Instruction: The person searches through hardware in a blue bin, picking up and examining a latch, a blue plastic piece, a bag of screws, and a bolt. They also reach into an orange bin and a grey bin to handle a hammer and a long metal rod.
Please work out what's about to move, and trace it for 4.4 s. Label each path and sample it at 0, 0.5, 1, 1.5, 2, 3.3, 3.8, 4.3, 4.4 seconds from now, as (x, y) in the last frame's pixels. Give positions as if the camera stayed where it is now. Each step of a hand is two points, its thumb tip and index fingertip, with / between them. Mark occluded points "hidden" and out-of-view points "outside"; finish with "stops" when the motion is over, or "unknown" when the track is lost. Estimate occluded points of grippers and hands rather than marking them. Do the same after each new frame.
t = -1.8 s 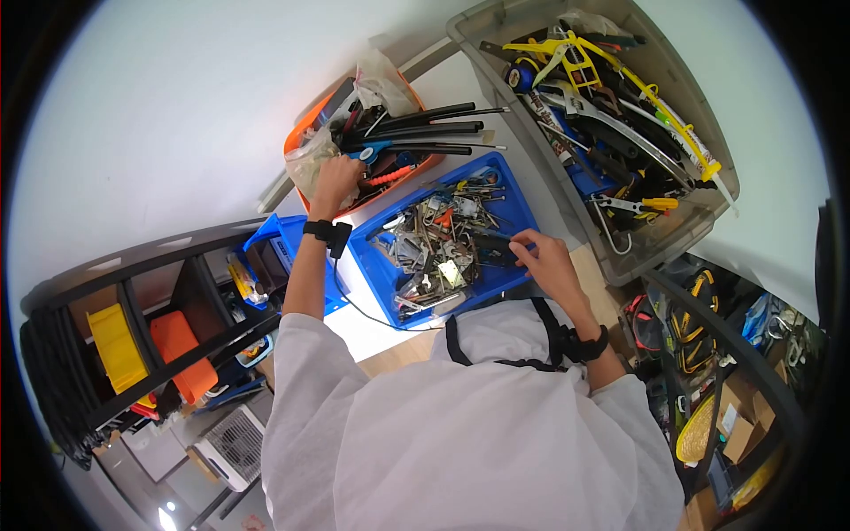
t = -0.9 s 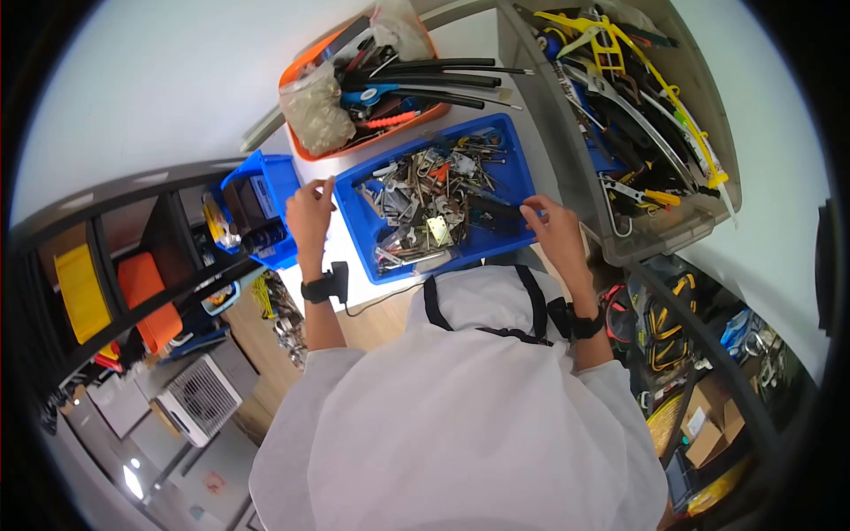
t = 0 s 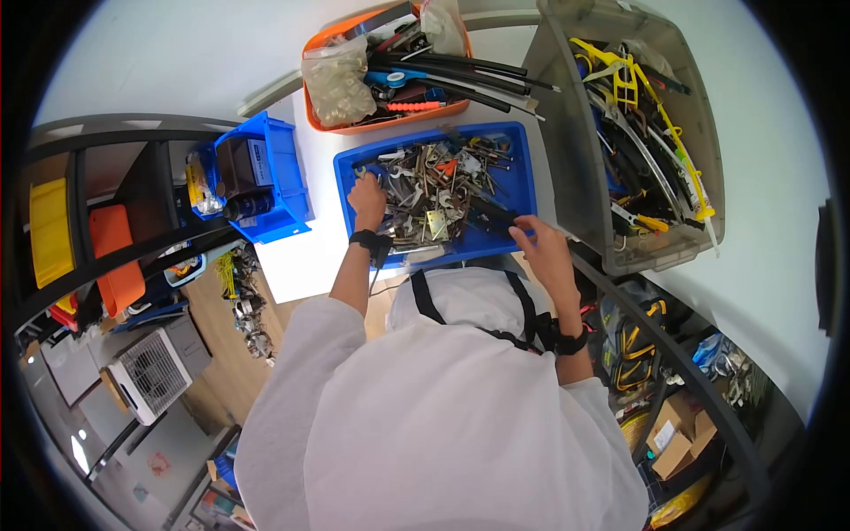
flat grey metal strip: hidden (380, 184) (441, 237) (437, 215) (450, 105) hidden hidden hidden hidden
left hand: (382, 192)/(371, 183) (388, 192)/(383, 185) (444, 243)/(437, 226) (431, 236)/(420, 207) (333, 261)/(327, 246) (329, 259)/(324, 251) (334, 266)/(329, 257) (343, 253)/(334, 239) (348, 248)/(341, 235)
right hand: (514, 230)/(520, 221) (506, 216)/(511, 203) (472, 248)/(466, 223) (463, 226)/(466, 210) (461, 100)/(471, 97) (456, 180)/(467, 174) (444, 186)/(455, 182) (466, 184)/(475, 185) (467, 189)/(472, 189)

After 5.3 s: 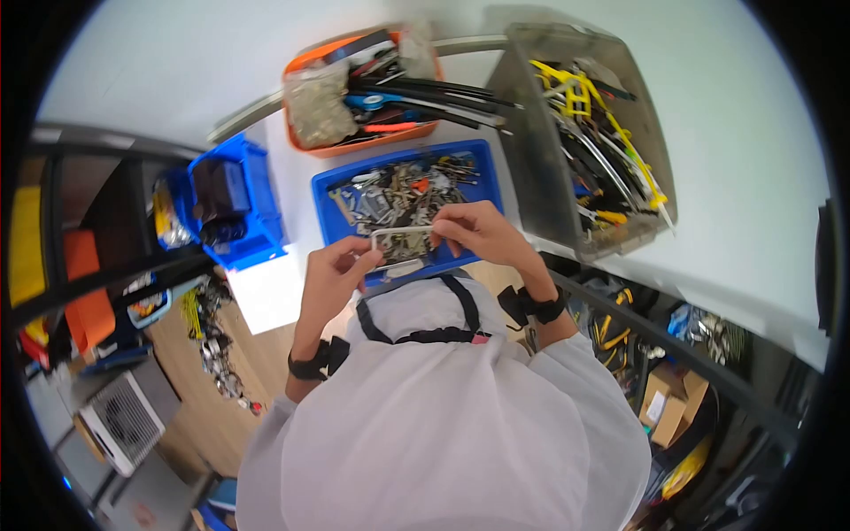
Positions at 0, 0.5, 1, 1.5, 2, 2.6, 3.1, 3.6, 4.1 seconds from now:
silver L-shaped hex key: (400, 231) (489, 233) (637, 232) hidden hidden hidden hidden hidden hidden
left hand: (376, 253)/(378, 250) (430, 255)/(432, 246) (441, 242)/(430, 226) (453, 248)/(440, 232) (449, 252)/(434, 237) (427, 257)/(414, 243) (371, 277)/(356, 266) (338, 299)/(325, 290) (330, 286)/(321, 276)
right hand: (437, 225)/(437, 236) (524, 239)/(517, 251) (652, 248)/(648, 250) (612, 246)/(612, 243) (596, 243)/(599, 242) (604, 222)/(607, 216) (512, 194)/(518, 187) (465, 198)/(471, 191) (461, 200)/(464, 197)

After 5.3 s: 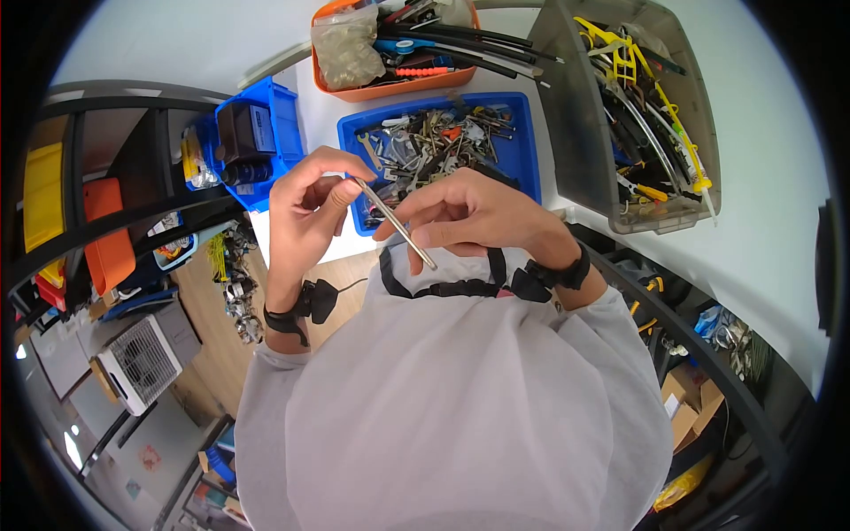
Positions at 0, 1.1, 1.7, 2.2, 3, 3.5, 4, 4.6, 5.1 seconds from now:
silver metal rod tool: (394, 222) (375, 219) (390, 238) (642, 184) hidden hidden hidden hidden hidden
left hand: (360, 181)/(364, 174) (341, 201)/(348, 197) (366, 233)/(367, 206) (365, 187)/(367, 180) (393, 171)/(393, 166) (382, 170)/(385, 165) (373, 176)/(377, 169) (307, 204)/(285, 174) (296, 222)/(272, 196)
right hand: (414, 241)/(391, 247) (415, 229)/(407, 242) (430, 240)/(423, 230) (651, 209)/(653, 207) (633, 213)/(636, 212) (630, 210)/(632, 211) (638, 186)/(639, 186) (500, 159)/(506, 158) (496, 158)/(499, 154)

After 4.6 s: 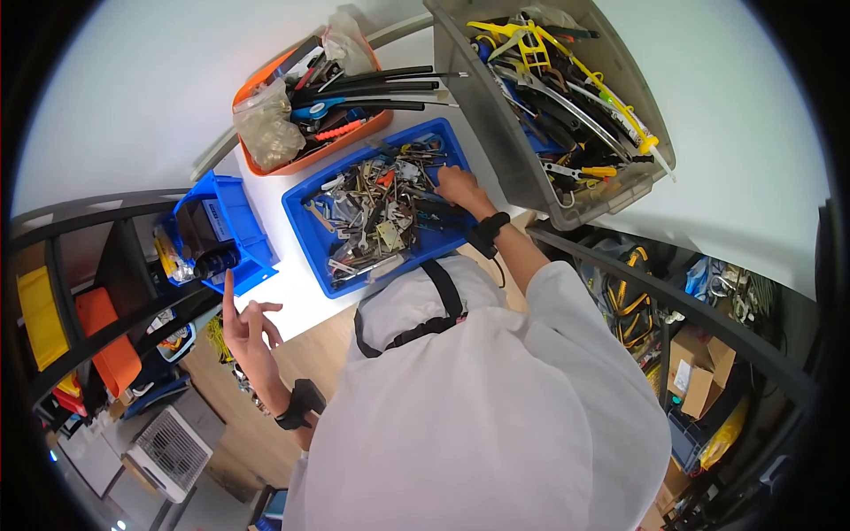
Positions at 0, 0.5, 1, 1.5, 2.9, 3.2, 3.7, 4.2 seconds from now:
brass-coloured expansion bolt: hidden hidden (436, 183) (368, 225) (346, 219) (346, 223) (332, 246) (324, 243)
left hand: (255, 297)/(233, 273) (255, 312)/(231, 293) (267, 290)/(257, 271) (320, 253)/(313, 231) (344, 239)/(339, 229) (313, 237)/(309, 221) (294, 250)/(295, 236) (284, 254)/(274, 241)
right hand: (438, 190)/(444, 186) (436, 189)/(438, 183) (450, 192)/(455, 188) (398, 231)/(398, 225) (371, 231)/(363, 239) (373, 236)/(364, 240) (370, 248)/(362, 239) (362, 248)/(347, 224)

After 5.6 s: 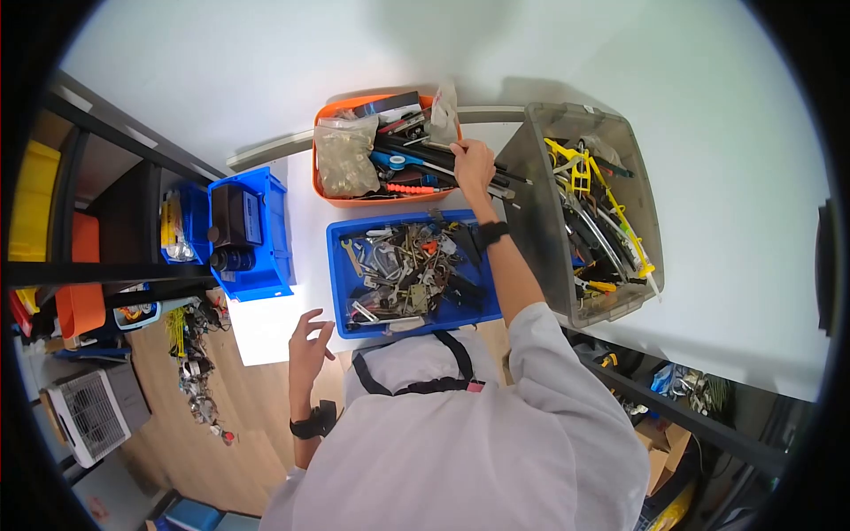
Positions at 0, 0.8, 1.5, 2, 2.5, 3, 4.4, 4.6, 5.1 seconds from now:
long slim metal bolt: hidden hidden hidden hidden hidden hidden (489, 301) (485, 306) (430, 295)
left hand: (331, 325)/(320, 311) (316, 323)/(306, 312) (321, 312)/(312, 300) (333, 295)/(327, 287) (341, 304)/(336, 298) (348, 302)/(341, 295) (443, 300)/(454, 286) (441, 305)/(449, 290) (384, 307)/(376, 278)
right hand: (454, 146)/(458, 146) (417, 130)/(423, 124) (456, 176)/(459, 171) (485, 251)/(487, 244) (479, 249)/(478, 247) (475, 253)/(477, 255) (525, 306)/(521, 300) (524, 306)/(520, 301) (472, 300)/(467, 296)

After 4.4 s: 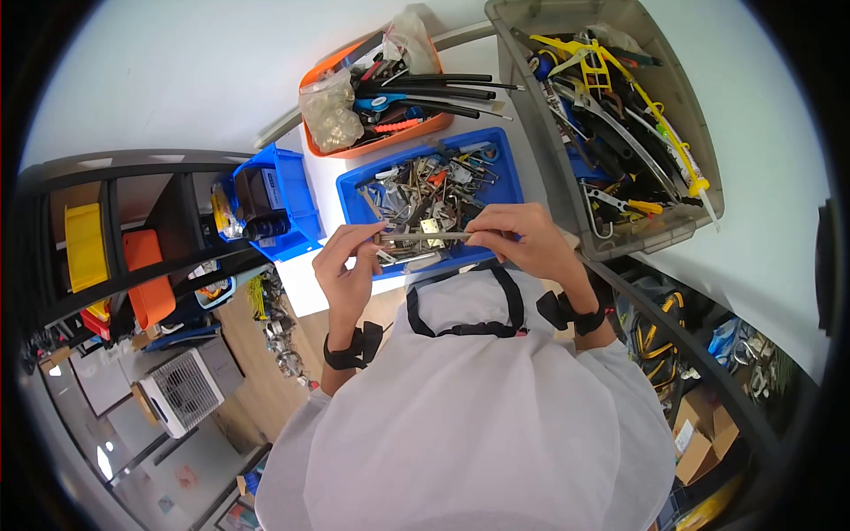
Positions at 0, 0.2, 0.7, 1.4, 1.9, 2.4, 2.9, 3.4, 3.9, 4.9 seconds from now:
long slim metal bolt: (425, 236) (419, 242) (377, 235) (424, 114) hidden hidden hidden hidden hidden hidden
left hand: (375, 240)/(380, 224) (372, 246)/(374, 230) (339, 253)/(330, 227) (306, 269)/(298, 248) (301, 266)/(296, 248) (307, 264)/(304, 249) (314, 258)/(311, 244) (318, 262)/(315, 247) (324, 259)/(320, 245) (324, 246)/(325, 223)
right hand: (473, 239)/(469, 231) (469, 238)/(467, 232) (419, 236)/(417, 231) (440, 115)/(450, 118) (425, 118)/(430, 115) (433, 112)/(442, 113) (486, 186)/(493, 184) (497, 182)/(500, 172) (499, 183)/(501, 176) (441, 228)/(435, 218)

